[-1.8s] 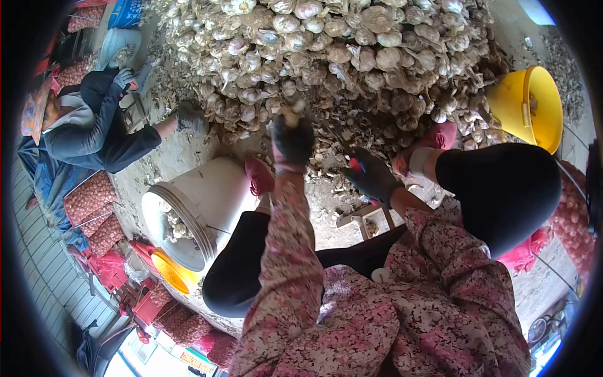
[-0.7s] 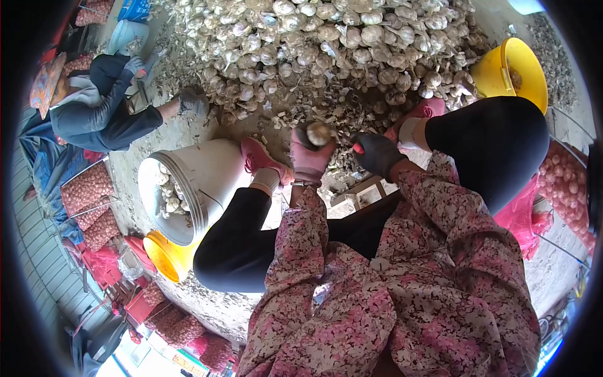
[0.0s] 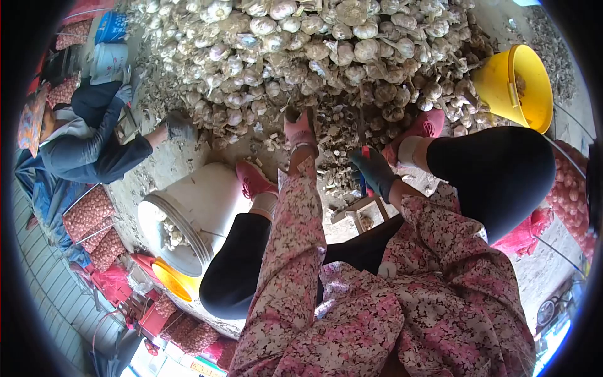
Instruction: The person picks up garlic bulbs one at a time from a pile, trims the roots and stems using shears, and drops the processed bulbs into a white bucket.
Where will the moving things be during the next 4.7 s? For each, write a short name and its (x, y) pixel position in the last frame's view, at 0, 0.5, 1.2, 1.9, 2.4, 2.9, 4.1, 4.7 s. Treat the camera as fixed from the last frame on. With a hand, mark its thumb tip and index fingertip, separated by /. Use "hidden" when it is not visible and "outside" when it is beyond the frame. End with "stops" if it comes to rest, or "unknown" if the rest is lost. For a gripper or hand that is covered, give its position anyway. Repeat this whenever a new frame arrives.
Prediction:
red-handled shears: (365, 147) (353, 145) (344, 184) (351, 179) (359, 169) (363, 142) (360, 165) (352, 180)
garlic bulb: (307, 147) (302, 130) (312, 195) (313, 197) (287, 219) hidden hidden hidden
garlic bulb: hidden (289, 112) (308, 172) (315, 173) (277, 197) hidden hidden hidden
garlic bulb: hidden hidden hidden hidden hidden hidden (296, 157) (313, 176)
left hand: (302, 107)/(299, 107) (296, 120)/(299, 113) (296, 180)/(306, 161) (300, 174)/(310, 163) (257, 211)/(267, 193) (264, 144)/(258, 135) (313, 160)/(308, 153) (326, 187)/(312, 167)
right hand: (349, 153)/(351, 157) (348, 156)/(356, 140) (347, 195)/(351, 169) (359, 191)/(356, 162) (354, 180)/(361, 175) (349, 150)/(350, 160) (355, 180)/(363, 163) (361, 192)/(357, 161)

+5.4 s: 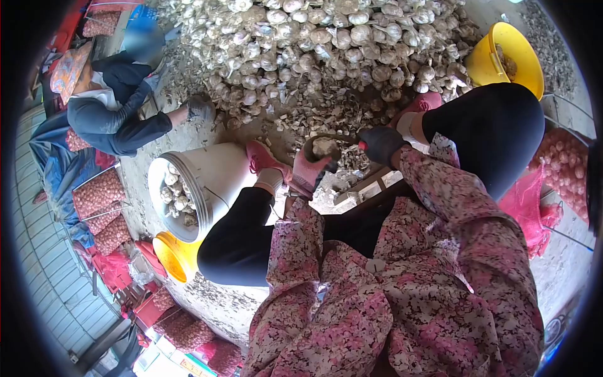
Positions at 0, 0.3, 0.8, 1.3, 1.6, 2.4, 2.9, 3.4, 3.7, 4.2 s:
red-handled shears: (357, 142) (353, 134) (354, 118) (340, 119) (340, 140) (340, 139) (350, 144) (347, 120) (362, 118) (354, 108)
garlic bulb: (324, 147) (305, 135) (305, 135) (304, 135) (310, 148) hidden hidden hidden hidden hidden
garlic bulb: hidden hidden (306, 61) (304, 112) (298, 125) (303, 130) (318, 143) (173, 184) hidden hidden
left hand: (330, 154)/(324, 138) (289, 126)/(301, 121) (311, 61)/(302, 67) (284, 110)/(309, 107) (296, 133)/(303, 123) (316, 136)/(294, 123) (327, 151)/(312, 135) (183, 181)/(153, 187) (280, 97)/(274, 96) (314, 75)/(312, 72)
right hand: (367, 149)/(365, 139) (352, 143)/(359, 135) (347, 124)/(354, 120) (333, 131)/(335, 128) (337, 153)/(341, 141) (345, 148)/(347, 120) (354, 151)/(359, 142) (341, 134)/(346, 142) (349, 128)/(351, 132) (350, 117)/(359, 108)

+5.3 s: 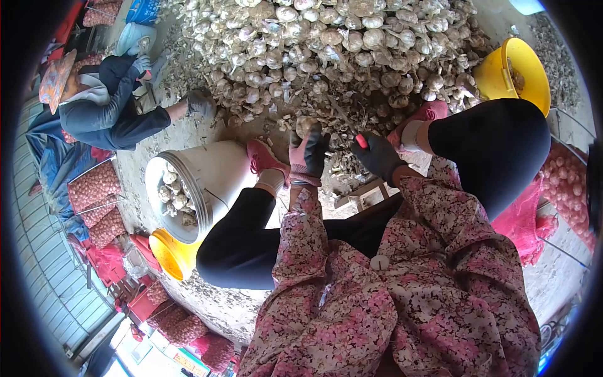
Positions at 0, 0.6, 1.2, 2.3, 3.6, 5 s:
red-handled shears: (358, 138) (353, 156) (361, 135) (351, 139) (352, 151) (336, 129)
garlic bulb: (307, 127) (319, 144) (317, 121) hidden hidden hidden
garlic bulb: hidden hidden hidden (319, 115) (298, 147) hidden
left hand: (312, 132)/(308, 123) (334, 150)/(319, 133) (316, 106)/(315, 106) (313, 131)/(315, 121) (305, 152)/(288, 140) (303, 115)/(297, 108)
right hand: (352, 150)/(358, 145) (357, 166)/(361, 151) (349, 143)/(354, 152) (348, 152)/(355, 141) (353, 158)/(359, 150) (334, 141)/(342, 126)

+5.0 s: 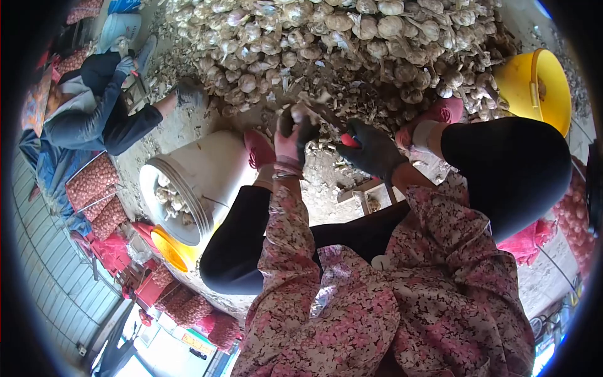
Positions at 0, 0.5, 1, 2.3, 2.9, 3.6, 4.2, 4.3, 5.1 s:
red-handled shears: (343, 134) (362, 158) (342, 155) (357, 141) (360, 132) (348, 150) (365, 153) (362, 150) (368, 139)
garlic bulb: (300, 113) (288, 140) (303, 147) hidden hidden hidden hidden hidden hidden
garlic bulb: hidden hidden hidden hidden hidden (305, 133) (338, 145) (335, 138) (294, 143)
left hand: (306, 118)/(299, 107) (292, 146)/(297, 130) (318, 157)/(287, 138) (183, 193)/(186, 178) (250, 85)/(243, 75) (318, 146)/(296, 122) (342, 157)/(325, 133) (335, 154)/(325, 128) (266, 135)/(283, 124)
right hand: (341, 149)/(350, 130) (358, 171)/(363, 155) (348, 170)/(347, 137) (346, 152)/(353, 146) (349, 141)/(357, 136) (353, 164)/(359, 130) (366, 157)/(370, 149) (362, 157)/(367, 150) (353, 150)/(359, 157)

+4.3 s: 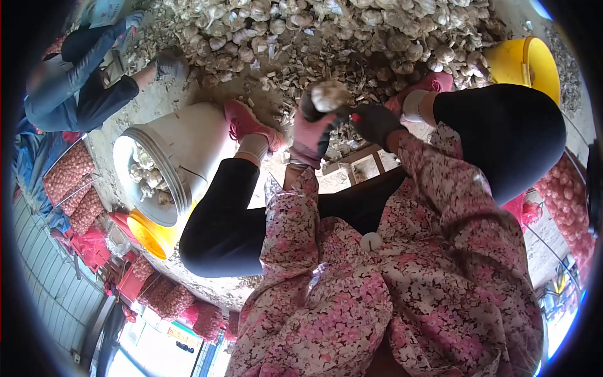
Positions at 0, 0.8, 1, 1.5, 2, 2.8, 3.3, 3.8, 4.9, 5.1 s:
red-handled shears: (352, 116) (361, 103) (361, 99) (339, 98) (352, 104) (357, 108) (354, 128) (349, 117) (347, 92) (351, 100)
garlic bulb: (329, 96) (283, 103) (289, 106) (305, 115) (320, 125) (336, 140) (314, 141) (168, 183) hidden hidden
garlic bulb: hidden hidden hidden (248, 54) (305, 92) (330, 104) (302, 106) (142, 167) hidden hidden
garlic bulb: hidden hidden hidden hidden hidden hidden hidden hidden (310, 73) (313, 86)
left hand: (330, 112)/(318, 86) (254, 93)/(272, 83) (260, 66)/(247, 58) (258, 55)/(245, 48) (314, 102)/(304, 82) (331, 111)/(325, 100) (295, 116)/(305, 111) (154, 165)/(142, 159) (309, 84)/(302, 68) (325, 97)/(314, 73)
right hand: (353, 122)/(358, 116) (345, 113)/(351, 121) (345, 102)/(346, 108) (333, 105)/(342, 98) (357, 116)/(360, 83) (362, 113)/(364, 106) (347, 144)/(352, 127) (338, 128)/(344, 132) (348, 99)/(355, 81) (358, 109)/(361, 81)

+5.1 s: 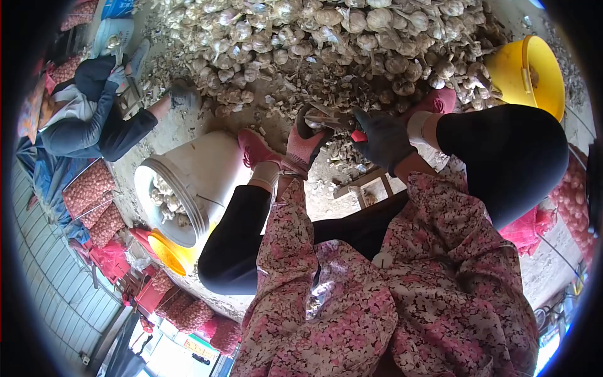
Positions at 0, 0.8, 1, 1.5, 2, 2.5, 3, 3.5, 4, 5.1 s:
red-handled shears: (351, 130) (356, 135) (361, 148) (352, 155) (354, 128) (346, 122) (360, 132) (364, 147) (362, 149) (357, 131)
garlic bulb: (315, 119) (308, 134) (285, 137) hidden hidden hidden hidden hidden (309, 143) hidden
garlic bulb: hidden hidden hidden hidden hidden (254, 75) (321, 117) (324, 141) (287, 125) hidden
left hand: (326, 129)/(315, 106) (321, 140)/(313, 127) (296, 136)/(293, 125) (306, 136)/(317, 137) (248, 77)/(252, 80) (261, 73)/(259, 73) (325, 131)/(310, 108) (332, 153)/(321, 133) (293, 138)/(300, 123) (271, 79)/(269, 73)
right hand: (358, 139)/(359, 111) (360, 147)/(363, 133) (354, 159)/(360, 144) (346, 166)/(352, 160) (341, 136)/(348, 140) (339, 131)/(347, 118) (366, 146)/(369, 107) (371, 156)/(371, 136) (352, 162)/(358, 145) (344, 139)/(348, 141)

